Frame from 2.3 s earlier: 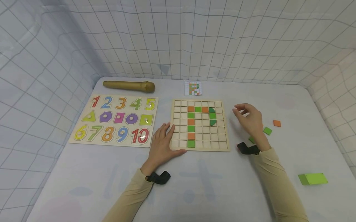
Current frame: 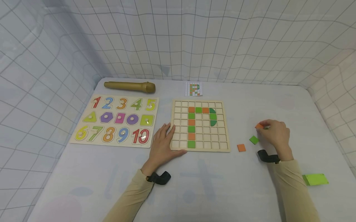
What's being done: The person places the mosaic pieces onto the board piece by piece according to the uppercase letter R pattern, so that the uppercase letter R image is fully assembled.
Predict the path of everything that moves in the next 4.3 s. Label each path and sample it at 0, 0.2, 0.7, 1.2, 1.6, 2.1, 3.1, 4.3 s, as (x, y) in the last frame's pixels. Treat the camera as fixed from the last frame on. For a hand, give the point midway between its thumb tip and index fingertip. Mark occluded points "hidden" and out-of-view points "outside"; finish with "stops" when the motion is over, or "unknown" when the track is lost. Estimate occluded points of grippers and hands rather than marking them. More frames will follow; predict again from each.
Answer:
orange square tile: (259, 126) (259, 126) (241, 119) (214, 119) (207, 122) stops
right hand: (253, 127) (253, 126) (235, 119) (208, 119) (201, 120) (200, 121) (199, 123) (247, 121)

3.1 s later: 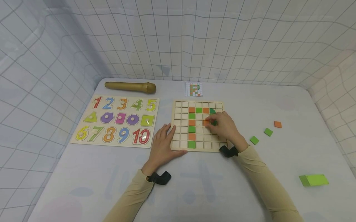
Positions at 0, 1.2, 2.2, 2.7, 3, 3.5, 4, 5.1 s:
green square tile: (254, 141) (254, 141) (255, 139) (254, 139) (253, 138) (238, 125) (211, 117) (199, 123)
right hand: (200, 123) (247, 122) (248, 139) (249, 140) (247, 139) (232, 126) (206, 118) (193, 121)

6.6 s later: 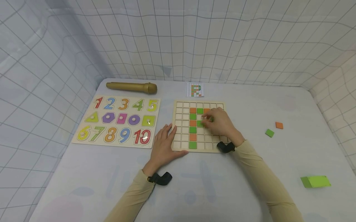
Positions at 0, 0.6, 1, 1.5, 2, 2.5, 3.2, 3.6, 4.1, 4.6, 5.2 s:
orange square tile: (279, 125) (279, 125) hidden hidden hidden hidden (278, 124) (277, 123) (263, 117) (223, 115) (204, 125)
right hand: (196, 120) (227, 102) (257, 99) (277, 107) (274, 116) (275, 122) (273, 124) (271, 122) (256, 116) (217, 115) (199, 125)

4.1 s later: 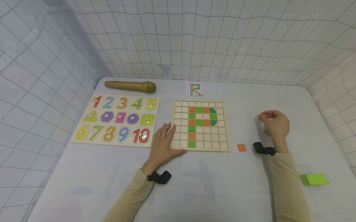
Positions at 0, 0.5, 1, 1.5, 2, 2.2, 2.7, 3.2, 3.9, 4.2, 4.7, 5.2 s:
orange square tile: (262, 116) (222, 114) (203, 124) (200, 129) stops
right hand: (255, 114) (216, 114) (198, 123) (195, 127) (195, 128) (195, 128) (195, 129) (199, 125) (238, 107) (250, 107) (260, 115) (262, 125)

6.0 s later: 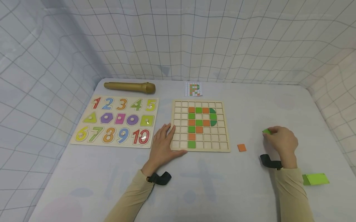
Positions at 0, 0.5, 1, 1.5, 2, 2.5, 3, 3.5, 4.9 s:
green square tile: (267, 131) (261, 129) (224, 129) (207, 135) stops
right hand: (260, 132) (255, 129) (220, 130) (203, 136) (202, 137) (203, 137) (202, 136) (212, 126) (229, 140)

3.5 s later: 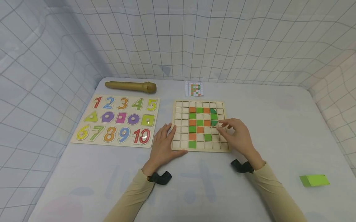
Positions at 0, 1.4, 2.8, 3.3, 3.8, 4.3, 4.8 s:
orange square tile: (242, 148) (242, 148) (243, 149) (228, 145) (218, 145) (217, 145) hidden
right hand: (212, 126) (230, 140) (235, 151) (221, 147) (211, 145) (210, 145) unknown

